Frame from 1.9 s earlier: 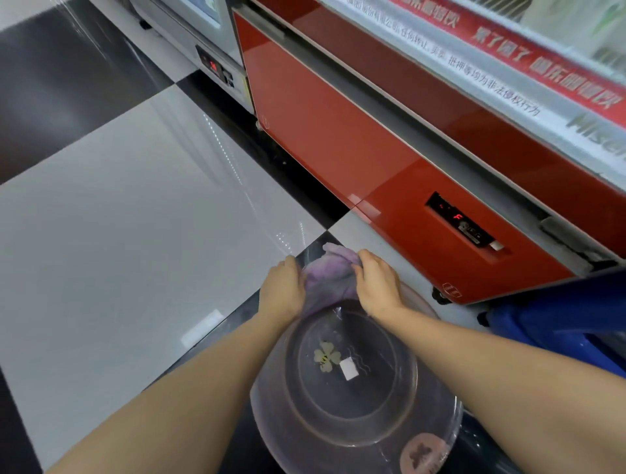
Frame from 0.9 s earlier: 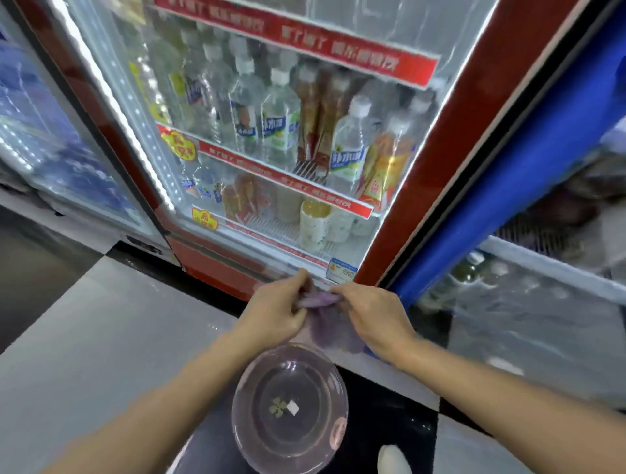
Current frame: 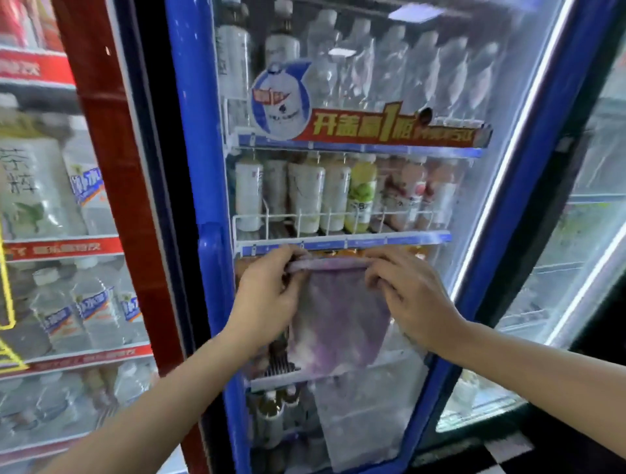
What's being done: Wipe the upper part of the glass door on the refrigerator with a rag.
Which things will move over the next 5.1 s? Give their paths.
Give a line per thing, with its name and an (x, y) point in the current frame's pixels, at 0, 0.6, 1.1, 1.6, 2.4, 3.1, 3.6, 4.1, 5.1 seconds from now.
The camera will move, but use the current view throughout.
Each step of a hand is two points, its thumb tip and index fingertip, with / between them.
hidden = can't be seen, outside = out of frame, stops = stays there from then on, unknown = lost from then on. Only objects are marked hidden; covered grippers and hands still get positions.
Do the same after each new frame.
purple rag: (336, 315) (518, 112) outside outside outside outside outside outside outside
left hand: (299, 270)/(310, 263) (487, 62)/(492, 50) outside outside outside outside outside outside outside
right hand: (384, 269)/(373, 281) (552, 69)/(544, 50) outside outside outside outside outside outside outside

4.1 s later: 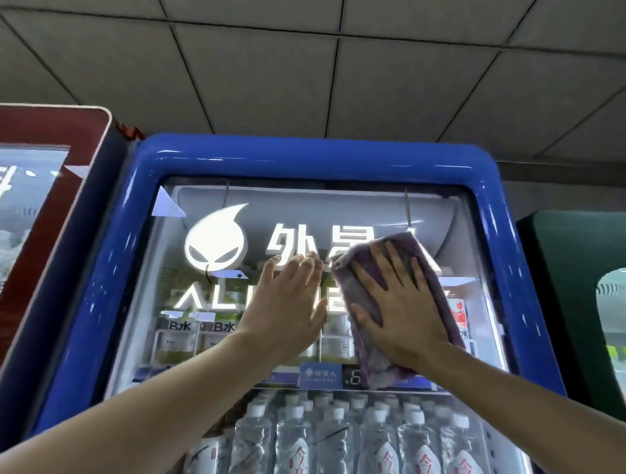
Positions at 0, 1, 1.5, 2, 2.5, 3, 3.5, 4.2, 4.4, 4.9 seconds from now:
purple rag: (394, 305) (344, 269) (324, 247) (292, 235) (270, 292) (246, 307) (214, 296) (173, 316) (182, 261) (168, 288)
left hand: (326, 298)/(315, 259) (244, 289)/(244, 246) (178, 298)/(181, 253) (161, 300)/(178, 254) (117, 319)/(140, 274) (106, 329)/(116, 276) (100, 321)/(109, 271) (91, 315)/(97, 266) (90, 315)/(97, 266) (81, 313)/(95, 264)
right hand: (357, 298)/(357, 255) (304, 266)/(311, 225) (288, 241)/(294, 202) (257, 234)/(259, 195) (235, 299)/(224, 256) (211, 315)/(203, 268) (183, 291)/(182, 247) (143, 316)/(140, 267) (151, 252)/(151, 212) (140, 275)/(148, 235)

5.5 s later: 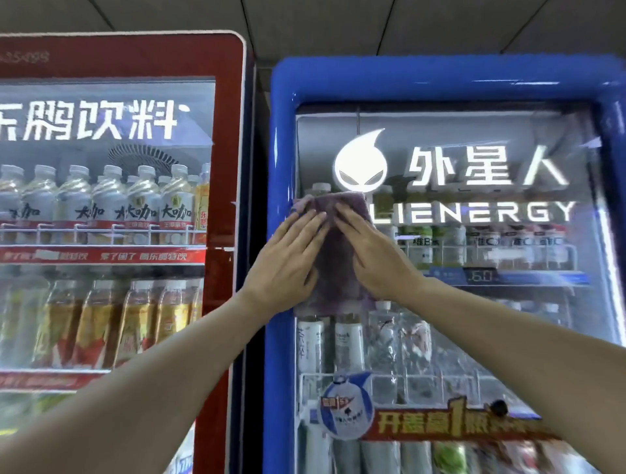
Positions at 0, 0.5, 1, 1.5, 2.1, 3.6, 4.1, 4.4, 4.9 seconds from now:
purple rag: (335, 254) (340, 264) (358, 257) (377, 328) (421, 345) (525, 312) (563, 326) (557, 291) (569, 231)
left hand: (312, 265)/(321, 223) (371, 256)/(359, 214) (390, 256)/(384, 213) (406, 329)/(407, 279) (447, 345)/(445, 298) (551, 318)/(557, 268) (591, 330)/(594, 279) (585, 293)/(586, 244) (611, 230)/(599, 189)
right hand: (358, 247)/(338, 215) (484, 289)/(463, 249) (500, 308)/(475, 265) (502, 310)/(475, 268) (536, 300)/(511, 258) outside outside outside outside

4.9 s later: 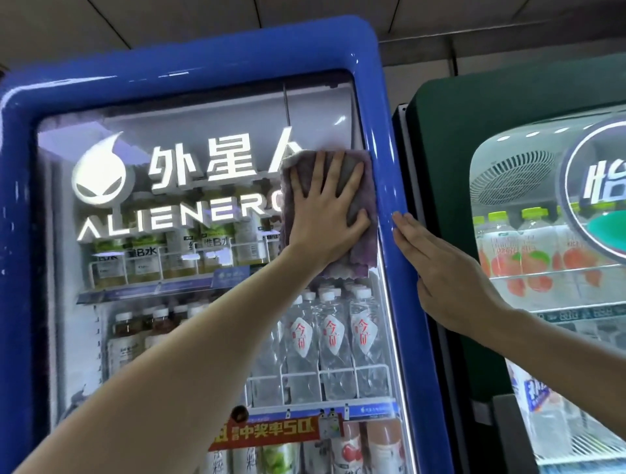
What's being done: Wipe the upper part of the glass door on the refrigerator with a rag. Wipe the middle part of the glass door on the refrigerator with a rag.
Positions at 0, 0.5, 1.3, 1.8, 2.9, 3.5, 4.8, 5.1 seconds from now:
purple rag: (329, 215) (349, 322) (348, 311) (318, 380) (218, 339) (180, 309) (80, 322) (73, 389)
left hand: (363, 209)/(355, 165) (385, 318)/(374, 269) (250, 390)/(247, 336) (215, 403)/(216, 349) (91, 434)/(106, 379) (49, 447)/(61, 383) (15, 468)/outside (10, 466)/outside
right hand: (428, 273)/(398, 227) (419, 272)/(396, 224) (318, 308)/(326, 264) (289, 393)/(279, 343) (189, 343)/(194, 296) (150, 312)/(156, 266) (45, 322)/(55, 278) (45, 392)/(50, 346)

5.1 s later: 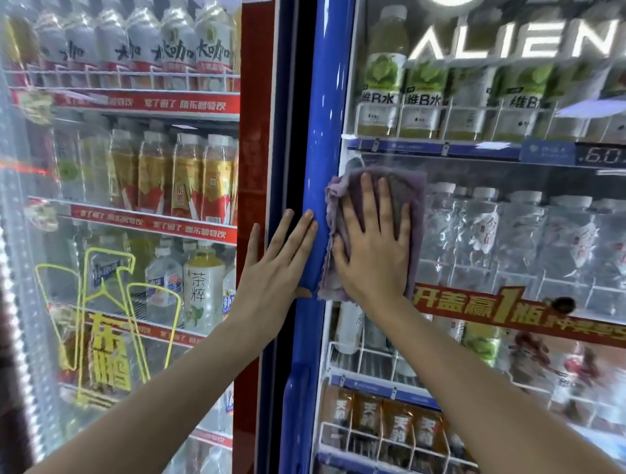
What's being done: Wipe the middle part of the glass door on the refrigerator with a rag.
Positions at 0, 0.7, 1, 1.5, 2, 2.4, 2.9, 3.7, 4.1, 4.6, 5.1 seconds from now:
purple rag: (374, 235) (372, 248) (367, 289) (368, 365) (386, 408) (420, 352) (451, 351) (504, 364) (517, 441) (570, 451) (625, 389)
left hand: (311, 286)/(309, 218) (394, 244)/(396, 201) (393, 283)/(390, 242) (392, 366)/(401, 323) (408, 421)/(425, 380) (455, 360)/(457, 313) (485, 356)/(486, 307) (538, 371)/(552, 321) (532, 454)/(559, 411) (584, 463)/(621, 419) outside
right hand: (342, 231)/(353, 187) (468, 290)/(454, 247) (504, 325)/(499, 269) (516, 325)/(499, 270) (521, 323)/(500, 269) (592, 415)/(562, 360) (606, 440)/(571, 370) outside outside outside outside

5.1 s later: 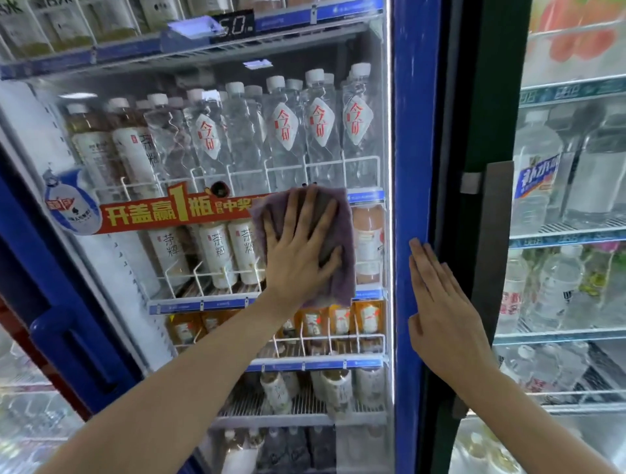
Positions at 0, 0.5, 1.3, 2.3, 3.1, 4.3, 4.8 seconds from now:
purple rag: (304, 247) (329, 263) (353, 242) (363, 305) (329, 303) (244, 313) (240, 354)
left hand: (336, 239)/(327, 194) (355, 258)/(350, 213) (385, 235)/(382, 195) (276, 338)/(274, 298) (228, 354)/(223, 311) (158, 365)/(156, 320) (138, 366)/(140, 324)
right hand: (421, 312)/(418, 254) (430, 313)/(417, 253) (440, 307)/(418, 252) (348, 306)/(352, 270) (308, 308)/(303, 277) (229, 319)/(215, 289) (231, 362)/(211, 337)

